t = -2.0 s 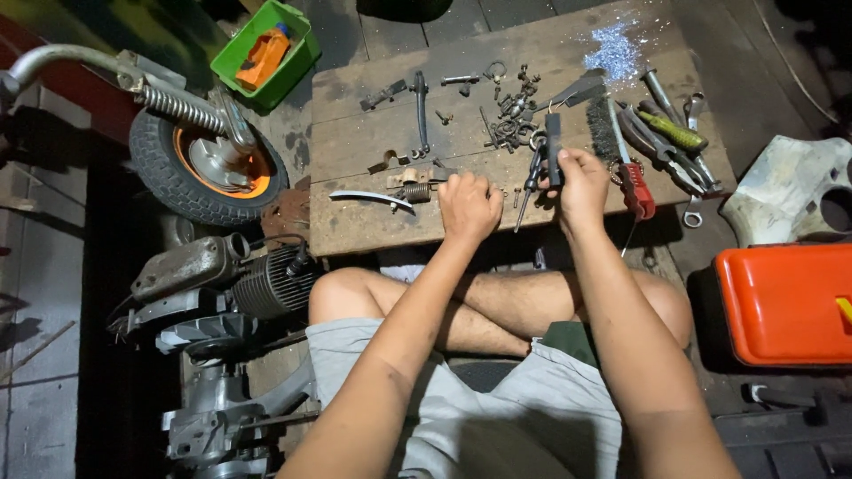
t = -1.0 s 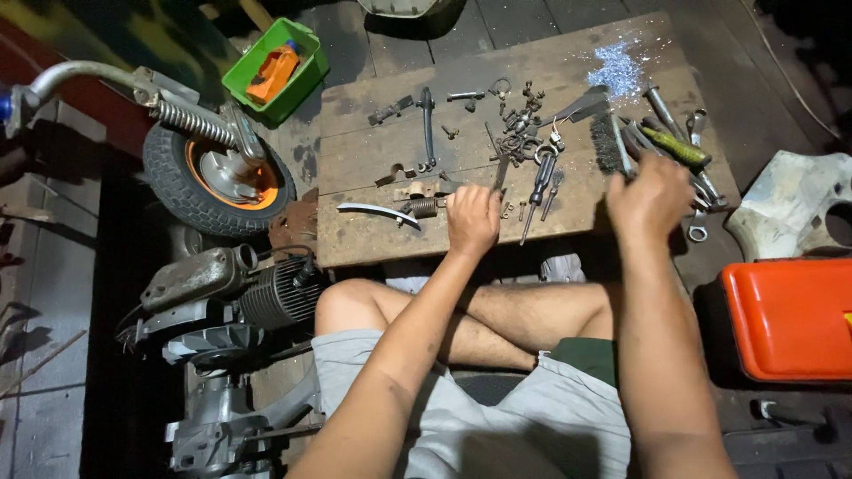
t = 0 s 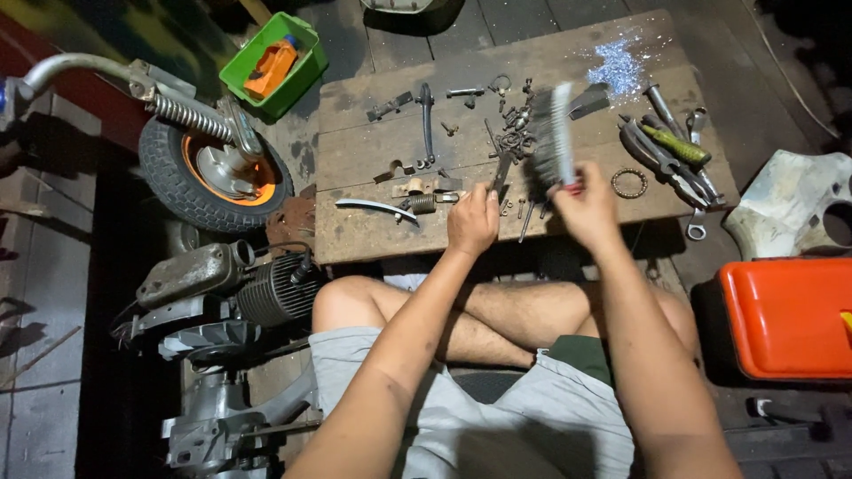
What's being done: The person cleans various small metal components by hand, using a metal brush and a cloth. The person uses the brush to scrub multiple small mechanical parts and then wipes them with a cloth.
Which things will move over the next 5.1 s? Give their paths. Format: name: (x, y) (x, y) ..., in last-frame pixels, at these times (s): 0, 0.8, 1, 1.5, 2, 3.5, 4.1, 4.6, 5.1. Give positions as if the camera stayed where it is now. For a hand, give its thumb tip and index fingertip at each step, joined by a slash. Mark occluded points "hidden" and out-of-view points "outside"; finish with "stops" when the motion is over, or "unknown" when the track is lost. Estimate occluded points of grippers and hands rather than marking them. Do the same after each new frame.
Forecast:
wire brush with red handle: (562, 160) (519, 180) (522, 176) (518, 176) (515, 180) (521, 168) (515, 167) (530, 158) (510, 176)
right hand: (553, 195)/(566, 174) (518, 202)/(535, 193) (519, 197)/(539, 193) (531, 189)/(530, 181) (528, 201)/(530, 184) (531, 190)/(535, 174) (525, 192)/(531, 177) (534, 184)/(541, 171) (517, 199)/(522, 186)

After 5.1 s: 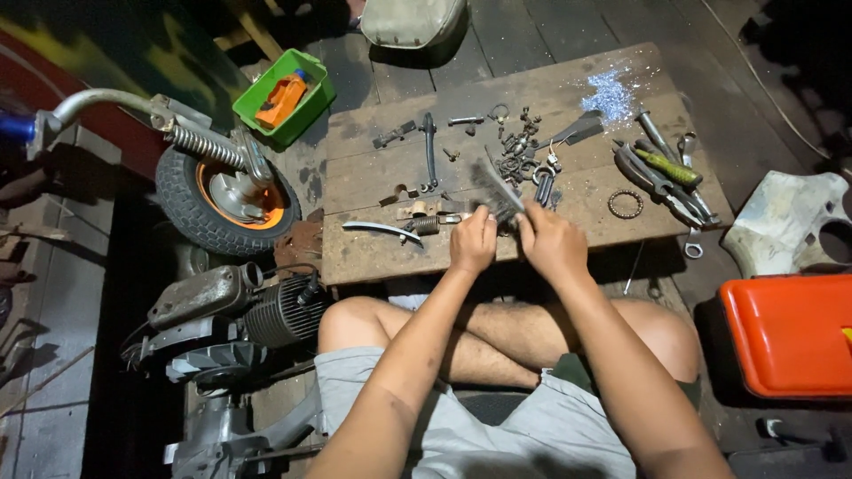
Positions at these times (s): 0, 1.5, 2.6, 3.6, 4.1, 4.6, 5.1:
wire brush with red handle: (510, 197) (511, 195) (510, 191) (514, 190) (505, 201) (515, 189) (525, 180)
right hand: (517, 219)/(522, 207) (521, 219)/(529, 208) (518, 215)/(526, 204) (520, 215)/(532, 211) (512, 223)/(526, 221) (519, 214)/(531, 216) (531, 207)/(542, 207)

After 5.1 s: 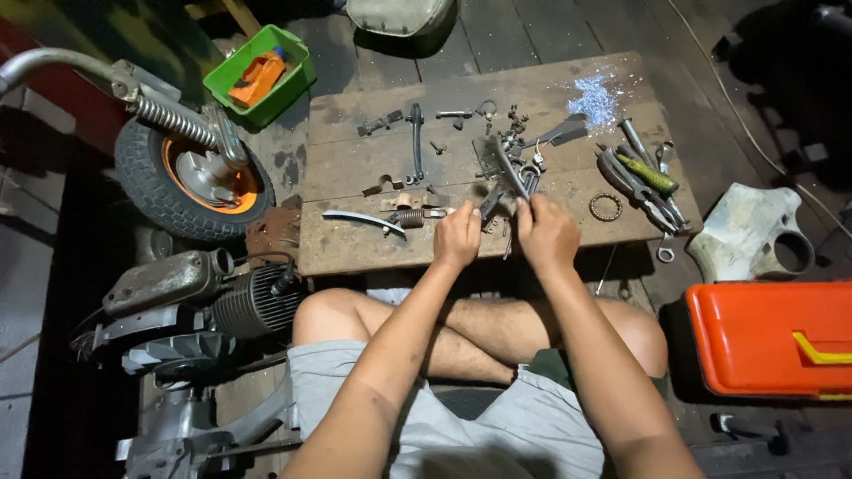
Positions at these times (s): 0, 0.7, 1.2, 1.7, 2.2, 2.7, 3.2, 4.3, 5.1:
wire brush with red handle: (513, 177) (496, 194) (497, 190) (504, 186) (509, 182) (495, 191) (507, 184) (511, 178) (498, 191)
right hand: (517, 204)/(527, 205) (501, 216)/(512, 211) (501, 215)/(512, 214) (506, 210)/(518, 214) (509, 210)/(522, 213) (502, 216)/(514, 216) (509, 209)/(521, 211) (517, 204)/(529, 210) (502, 214)/(517, 218)

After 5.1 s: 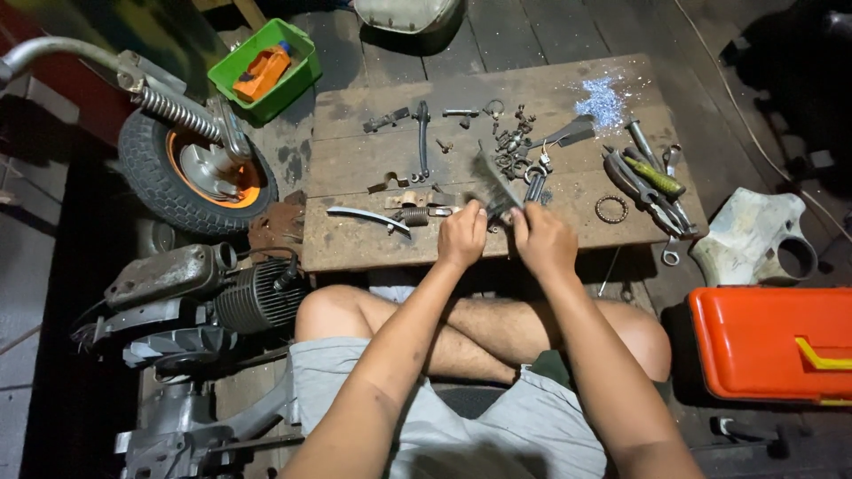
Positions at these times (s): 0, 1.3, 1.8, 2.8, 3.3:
wire brush with red handle: (505, 190) (520, 176) (513, 184) (512, 177) (515, 177)
right hand: (508, 214)/(522, 218) (524, 201)/(536, 210) (513, 209)/(527, 213) (513, 203)/(526, 211) (517, 203)/(530, 209)

